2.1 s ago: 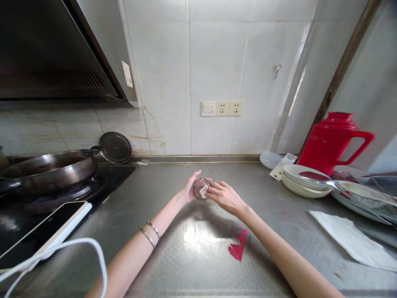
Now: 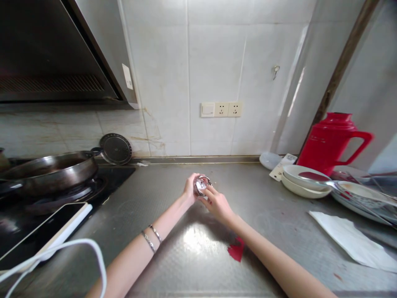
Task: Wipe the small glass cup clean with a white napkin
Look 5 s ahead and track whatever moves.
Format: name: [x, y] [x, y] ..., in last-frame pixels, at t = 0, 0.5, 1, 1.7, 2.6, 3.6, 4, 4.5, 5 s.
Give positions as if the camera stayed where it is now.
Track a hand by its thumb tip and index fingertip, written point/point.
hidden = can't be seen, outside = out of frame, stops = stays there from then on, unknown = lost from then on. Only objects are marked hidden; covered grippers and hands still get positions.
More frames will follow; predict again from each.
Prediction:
small clear glass cup: [200, 188] [198, 190] [202, 184] [200, 190] hidden [205, 185] [206, 184] [198, 188] [205, 195]
small folded white napkin: [201, 187] [201, 193] [200, 186] [202, 193] [207, 182] [218, 181] [220, 181] [215, 189] [206, 180]
right hand: [200, 198]/[198, 192] [210, 199]/[202, 199] [203, 201]/[199, 195] [213, 198]/[205, 199] [210, 182]/[212, 191] [214, 182]/[211, 183] [215, 182]/[214, 183] [215, 182]/[216, 189] [205, 179]/[202, 181]

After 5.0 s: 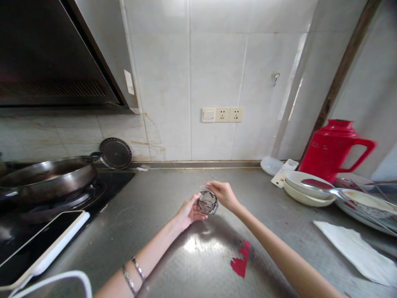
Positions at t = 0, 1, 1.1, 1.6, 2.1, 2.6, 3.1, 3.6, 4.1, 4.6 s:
small clear glass cup: [207, 203] [205, 201] [205, 201] [206, 200] [202, 200] [200, 197] [199, 195] [202, 195] [205, 195] [208, 200]
small folded white napkin: [208, 188] [206, 192] [207, 190] [207, 188] [206, 193] [207, 194] [203, 197] [217, 194] [215, 191] [215, 190]
right hand: [207, 187]/[204, 188] [211, 191]/[204, 192] [212, 191]/[206, 192] [212, 188]/[207, 189] [213, 196]/[204, 194] [216, 198]/[205, 196] [211, 201]/[203, 198] [218, 189]/[217, 191] [211, 195]/[208, 188] [214, 192]/[208, 188]

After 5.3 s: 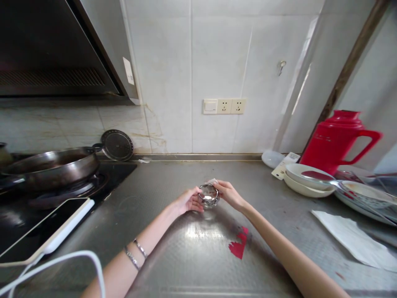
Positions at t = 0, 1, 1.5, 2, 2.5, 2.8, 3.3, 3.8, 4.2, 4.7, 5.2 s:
small clear glass cup: [208, 195] [200, 183] [202, 182] [206, 187] [202, 185] [200, 182] [201, 182] [200, 182] [205, 185] stops
small folded white napkin: [212, 182] [207, 185] [207, 187] [213, 181] [210, 184] [205, 186] [200, 191] [212, 185] [221, 182] [219, 191] [217, 189]
left hand: [202, 192]/[206, 198] [197, 183]/[201, 187] [198, 183]/[201, 187] [200, 185]/[204, 192] [197, 184]/[202, 189] [196, 183]/[200, 186] [199, 184]/[201, 186] [195, 181]/[200, 186] [198, 184]/[203, 189] [198, 184]/[203, 189] [201, 185]/[204, 186]
right hand: [212, 183]/[206, 183] [211, 191]/[201, 185] [212, 192]/[201, 188] [215, 185]/[207, 180] [214, 188]/[205, 183] [210, 193]/[200, 186] [207, 195]/[195, 187] [218, 187]/[207, 183] [219, 178]/[220, 183] [213, 181]/[214, 189] [214, 182]/[215, 190]

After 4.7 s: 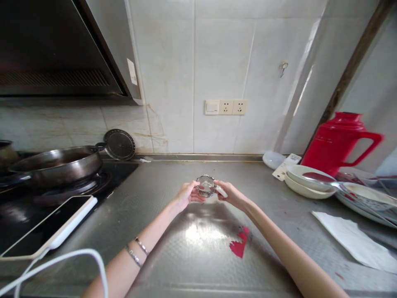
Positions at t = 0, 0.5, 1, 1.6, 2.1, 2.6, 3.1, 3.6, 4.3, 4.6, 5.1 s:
small clear glass cup: [206, 185] [208, 186] [207, 191] stops
small folded white napkin: [220, 190] [218, 189] [217, 188] [219, 189] [215, 175] [207, 187] [208, 185] [207, 187] [212, 184] [207, 188] [209, 186]
left hand: [199, 183]/[204, 189] [203, 185]/[205, 186] [213, 207]/[204, 178] [210, 202]/[203, 179] [207, 204]/[203, 180] [208, 206]/[205, 183] [208, 205]/[204, 182] [208, 205]/[205, 182] [211, 207]/[207, 184] stops
right hand: [214, 181]/[215, 189] [215, 181]/[216, 190] [210, 187]/[215, 194] [214, 179]/[216, 187] [215, 178]/[213, 178] [215, 192]/[203, 185] stops

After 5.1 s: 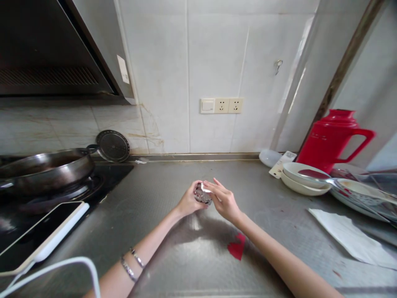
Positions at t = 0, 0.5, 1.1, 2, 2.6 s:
small folded white napkin: [205, 188] [207, 185] [210, 185] [203, 188] [200, 196]

